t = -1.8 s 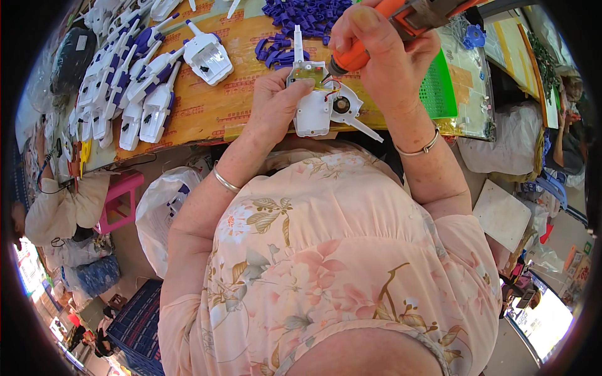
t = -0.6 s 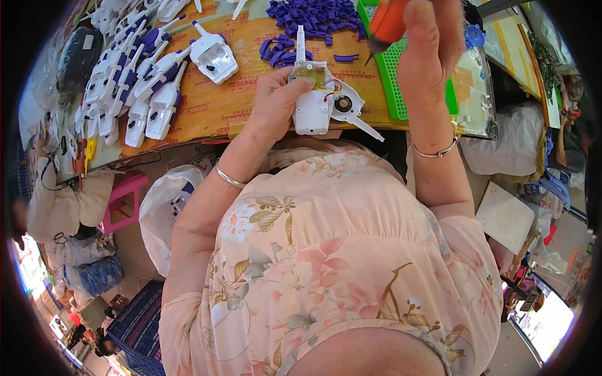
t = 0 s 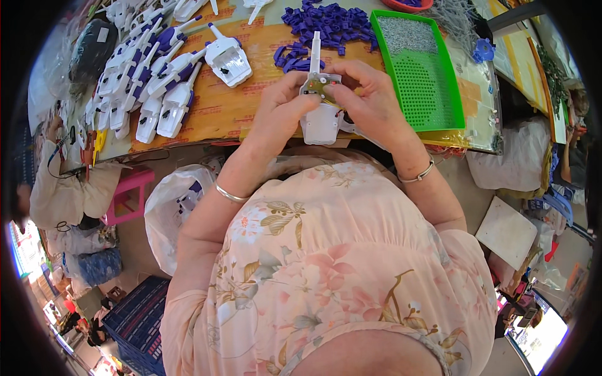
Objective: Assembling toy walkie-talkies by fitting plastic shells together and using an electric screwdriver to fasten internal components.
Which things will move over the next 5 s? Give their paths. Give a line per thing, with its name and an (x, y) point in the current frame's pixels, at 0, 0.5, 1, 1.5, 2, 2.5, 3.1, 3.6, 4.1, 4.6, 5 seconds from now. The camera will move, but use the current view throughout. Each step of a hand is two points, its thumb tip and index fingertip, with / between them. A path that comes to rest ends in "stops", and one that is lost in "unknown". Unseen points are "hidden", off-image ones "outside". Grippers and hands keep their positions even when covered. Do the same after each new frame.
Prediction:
white toy walkie-talkie shell with circuit board and wired speaker cover: (321, 108) (321, 117) (322, 121) (289, 126) (265, 121) (305, 113) (305, 112) (297, 119) (273, 126) (300, 129) (313, 132)
thin metal antenna spring: hidden hidden hidden hidden hidden hidden hidden (458, 82) (353, 69) (354, 86) (337, 73)
left hand: (316, 96)/(322, 81) (306, 87)/(312, 83) (303, 81)/(313, 81) (277, 89)/(282, 94) (244, 87)/(257, 83) (291, 80)/(300, 80) (292, 81)/(299, 79) (284, 82)/(293, 80) (257, 90)/(265, 85) (286, 87)/(294, 88) (304, 94)/(312, 94)
right hand: (330, 88)/(327, 77) (330, 95)/(323, 86) (329, 97)/(321, 89) (378, 59)/(374, 54) (477, 61)/(473, 55) (453, 50)/(462, 38) (463, 55)/(462, 49) (460, 64)/(455, 59) (358, 79)/(354, 72) (355, 66)/(345, 72) (333, 79)/(322, 69)

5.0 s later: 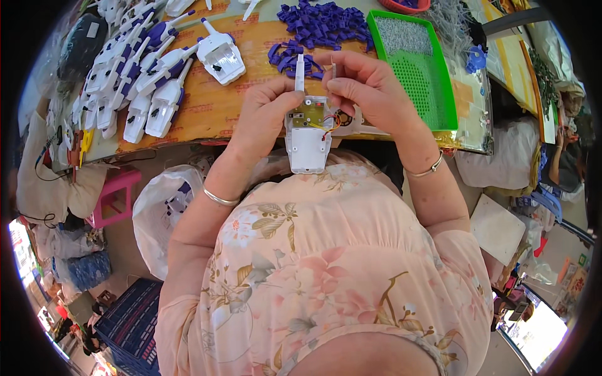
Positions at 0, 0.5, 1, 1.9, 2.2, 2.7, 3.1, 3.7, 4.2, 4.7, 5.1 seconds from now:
orange electric screwdriver: (423, 32) (423, 32) (423, 32) (423, 32) (423, 32) (423, 32) (411, 12) outside outside (449, 21) (467, 56)
thin metal antenna spring: (334, 72) (325, 87) (324, 73) (301, 80) (303, 82) (300, 85) (294, 84) (295, 81) (289, 89) (282, 72) (294, 72)
left hand: (299, 93)/(307, 93) (300, 95)/(309, 97) (297, 91)/(309, 94) (294, 88)/(305, 93) (297, 90)/(308, 95) (298, 91)/(307, 94) (292, 94)/(300, 98) (293, 92)/(300, 97) (290, 99)/(292, 110) (284, 83)/(289, 91) (293, 83)/(297, 89)
right hand: (330, 79)/(318, 68) (333, 88)/(319, 75) (323, 75)/(315, 73) (302, 76)/(305, 80) (300, 77)/(301, 78) (297, 76)/(299, 78) (359, 53)/(372, 33) outside outside (495, 29)/outside (478, 36)/(476, 29)

